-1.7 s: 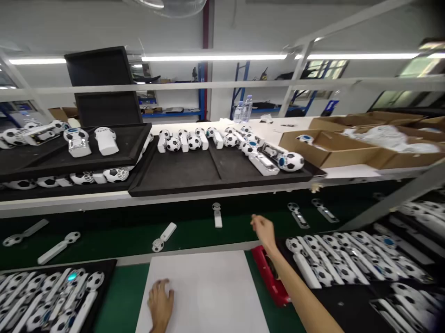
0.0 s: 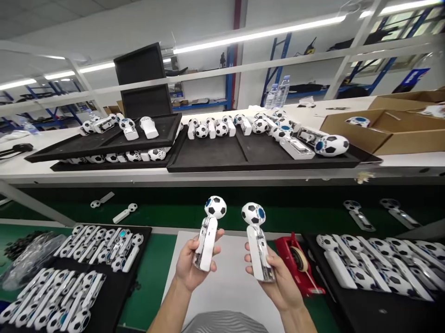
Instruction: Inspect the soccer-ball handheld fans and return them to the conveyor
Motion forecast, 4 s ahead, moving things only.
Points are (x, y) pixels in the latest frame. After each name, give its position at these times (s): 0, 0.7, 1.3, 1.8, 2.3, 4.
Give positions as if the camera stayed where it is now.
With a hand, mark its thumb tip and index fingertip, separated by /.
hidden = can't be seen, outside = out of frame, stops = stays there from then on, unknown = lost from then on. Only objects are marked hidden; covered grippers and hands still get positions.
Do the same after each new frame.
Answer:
soccer-ball handheld fan: (209, 232) (221, 237) (226, 237) (228, 240) (228, 246) (135, 255)
soccer-ball handheld fan: (258, 240) (269, 241) (271, 241) (269, 244) (273, 246) (247, 220)
left hand: (200, 241)/(211, 230) (236, 266)/(227, 231) (242, 269)/(232, 230) (246, 272)/(240, 238) (234, 257)/(235, 244) (177, 225)/(168, 229)
right hand: (264, 252)/(255, 240) (267, 261)/(263, 227) (269, 261)/(272, 225) (270, 267)/(271, 227) (274, 267)/(275, 232) (242, 215)/(245, 215)

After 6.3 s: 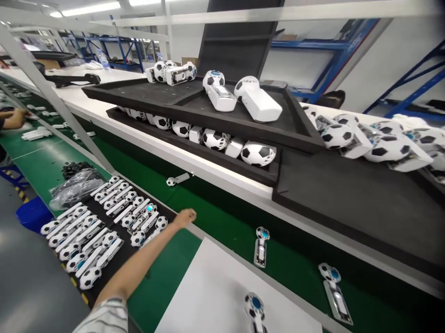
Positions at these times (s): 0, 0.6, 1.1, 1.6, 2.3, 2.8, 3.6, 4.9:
soccer-ball handheld fan: (178, 179) (182, 181) outside hidden hidden hidden hidden hidden
left hand: (200, 215)/(198, 216) (186, 185)/(184, 183) (203, 272)/(214, 278) outside outside unknown

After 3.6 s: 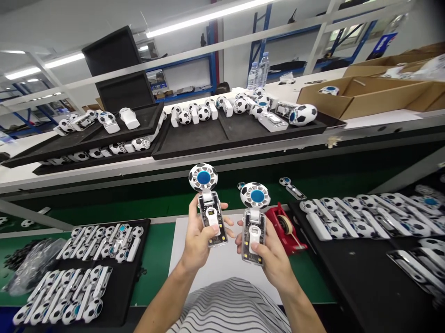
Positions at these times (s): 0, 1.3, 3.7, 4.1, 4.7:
soccer-ball handheld fan: (254, 224) (244, 212) hidden (229, 202) (234, 197)
soccer-ball handheld fan: (209, 205) (200, 209) hidden (191, 238) (191, 219)
left hand: (220, 223)/(206, 196) (217, 231)/(213, 201) unknown
right hand: (252, 238)/(252, 215) (239, 230)/(243, 198) unknown

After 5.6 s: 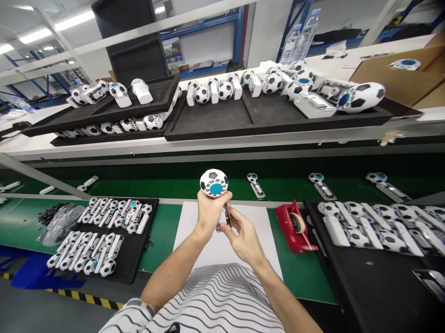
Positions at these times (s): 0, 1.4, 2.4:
soccer-ball handheld fan: (218, 198) (224, 194) (221, 209)
left hand: (232, 194)/(228, 199) (238, 186)/(232, 191) (223, 206)/(223, 206)
right hand: (219, 221)/(217, 207) (226, 215)/(222, 199) (223, 216)/(220, 213)

